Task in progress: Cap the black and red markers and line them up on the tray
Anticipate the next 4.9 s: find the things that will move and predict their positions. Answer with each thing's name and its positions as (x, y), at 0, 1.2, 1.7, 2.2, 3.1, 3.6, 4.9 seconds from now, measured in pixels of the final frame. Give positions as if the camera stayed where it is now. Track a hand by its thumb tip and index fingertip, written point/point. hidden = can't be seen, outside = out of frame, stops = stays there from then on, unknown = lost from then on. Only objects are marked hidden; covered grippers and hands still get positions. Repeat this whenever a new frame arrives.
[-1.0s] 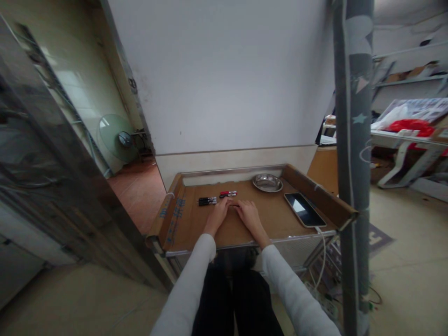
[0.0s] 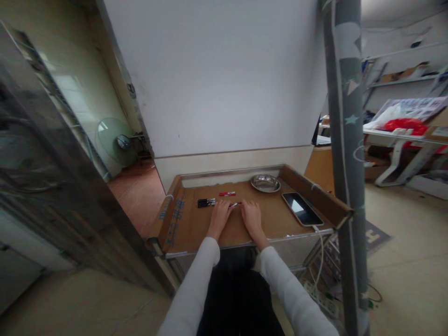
red marker: (227, 194) (227, 194) (227, 194) (227, 194) (227, 194) (229, 204) (206, 209)
black marker: (231, 206) (203, 208) stops
left hand: (233, 207)/(233, 206) (216, 206)/(217, 204) (225, 199)/(227, 197) (226, 199)/(227, 200) (228, 203)/(235, 197) (234, 204)/(233, 204) (211, 211)/(214, 208)

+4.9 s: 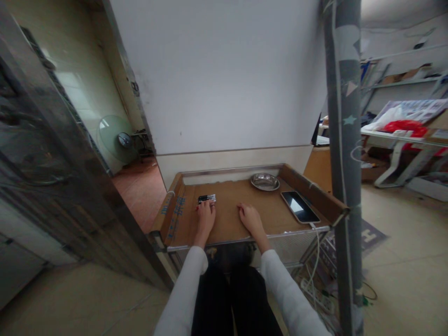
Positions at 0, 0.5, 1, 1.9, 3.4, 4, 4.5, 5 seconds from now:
red marker: (206, 205) (204, 207) (209, 207) (231, 192) stops
left hand: (212, 207)/(214, 205) (220, 215)/(223, 214) (205, 211)/(204, 210) (230, 193)/(232, 187) (226, 196)/(229, 196) (228, 197)/(229, 197) (214, 199)/(215, 197) (203, 208)/(203, 206)
right hand: (242, 209)/(238, 207) (244, 216)/(240, 211) (242, 215)/(240, 208) (237, 193)/(233, 190) (236, 199)/(236, 199) (239, 195)/(238, 196) (238, 197)/(237, 199) (244, 200)/(241, 199)

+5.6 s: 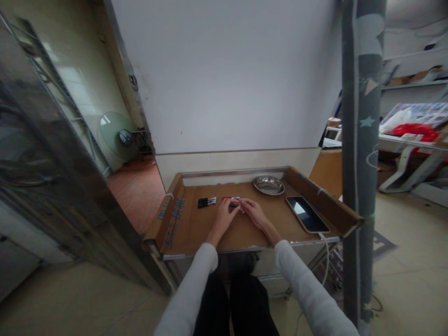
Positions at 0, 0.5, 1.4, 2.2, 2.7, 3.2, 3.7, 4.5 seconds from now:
left hand: (239, 207)/(238, 203) (232, 196)/(230, 193) (227, 205)/(231, 205) (234, 211)/(237, 211) (233, 206)/(237, 207) (232, 208)/(234, 209) (230, 203)/(231, 204) (212, 209)/(211, 207)
right hand: (241, 202)/(238, 202) (245, 201)/(242, 199) (236, 209)/(230, 200) (243, 208)/(242, 208) (241, 206)/(239, 205) (242, 204)/(239, 202) stops

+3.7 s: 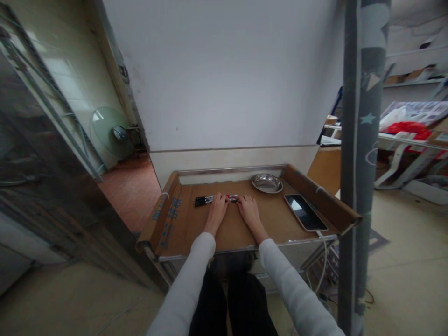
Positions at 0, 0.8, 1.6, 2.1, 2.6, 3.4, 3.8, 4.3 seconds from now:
black marker: (203, 204) (208, 205) (229, 203) (228, 201) (232, 201) (229, 206) stops
left hand: (227, 202)/(229, 203) (209, 208)/(208, 206) (225, 203)/(226, 198) (221, 203)/(223, 198) (223, 206)/(227, 201) (221, 206)/(227, 207) (222, 212)/(228, 209) (227, 210)/(232, 208)
right hand: (239, 202)/(238, 199) (242, 201)/(238, 200) (236, 201)/(231, 201) (236, 201)/(233, 201) (244, 200)/(244, 197) (231, 214)/(227, 215) (237, 214)/(235, 212) (240, 209)/(239, 209)

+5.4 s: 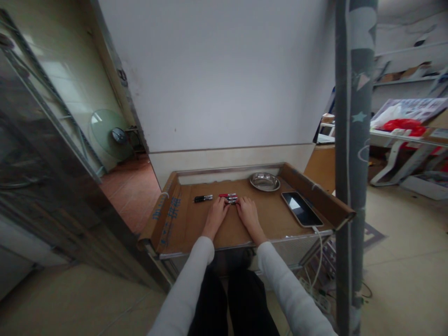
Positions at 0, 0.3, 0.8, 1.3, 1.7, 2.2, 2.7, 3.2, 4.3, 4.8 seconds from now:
black marker: (204, 200) (204, 200) (204, 200) (203, 207) (200, 207) (233, 201) (228, 197) (228, 199) (229, 206) (231, 205)
left hand: (227, 206)/(229, 204) (227, 204)/(229, 204) (204, 205)/(204, 200) (201, 210)/(202, 208) (200, 209)/(201, 207) (237, 202)/(236, 196) (223, 190)/(221, 186) (224, 200)/(223, 198) (225, 215)/(227, 216) (226, 208)/(229, 205)
right hand: (239, 204)/(237, 203) (239, 204)/(238, 203) (239, 204)/(237, 204) (231, 209)/(229, 208) (237, 199)/(234, 200) (242, 198)/(236, 199) (238, 201)/(235, 200) (242, 202)/(240, 197) (240, 210)/(235, 205) (240, 207)/(234, 205)

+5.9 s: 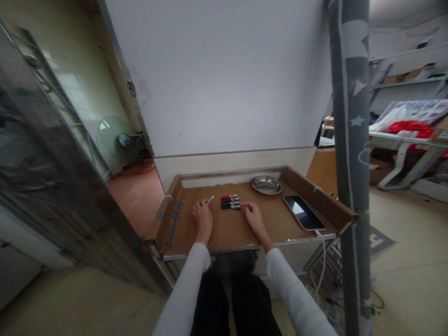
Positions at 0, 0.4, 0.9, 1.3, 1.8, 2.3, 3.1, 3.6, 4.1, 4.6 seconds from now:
black marker: (206, 202) (232, 209) (233, 207) (230, 205) (232, 212) stops
left hand: (207, 205)/(209, 202) (231, 212)/(232, 204) (229, 211)/(233, 203) (223, 207)/(225, 202) (226, 213)/(229, 211) (224, 213)/(227, 213) (230, 214)/(231, 211) (228, 214)/(228, 213) (204, 211)/(203, 207) (205, 212)/(202, 206)
right hand: (245, 205)/(241, 205) (240, 207)/(236, 207) (241, 207)/(237, 205) (242, 206)/(238, 204) (247, 203)/(247, 200) (233, 216)/(231, 214) (238, 215)/(233, 213) (242, 211)/(236, 211) (255, 214)/(251, 209) (254, 214)/(253, 212)

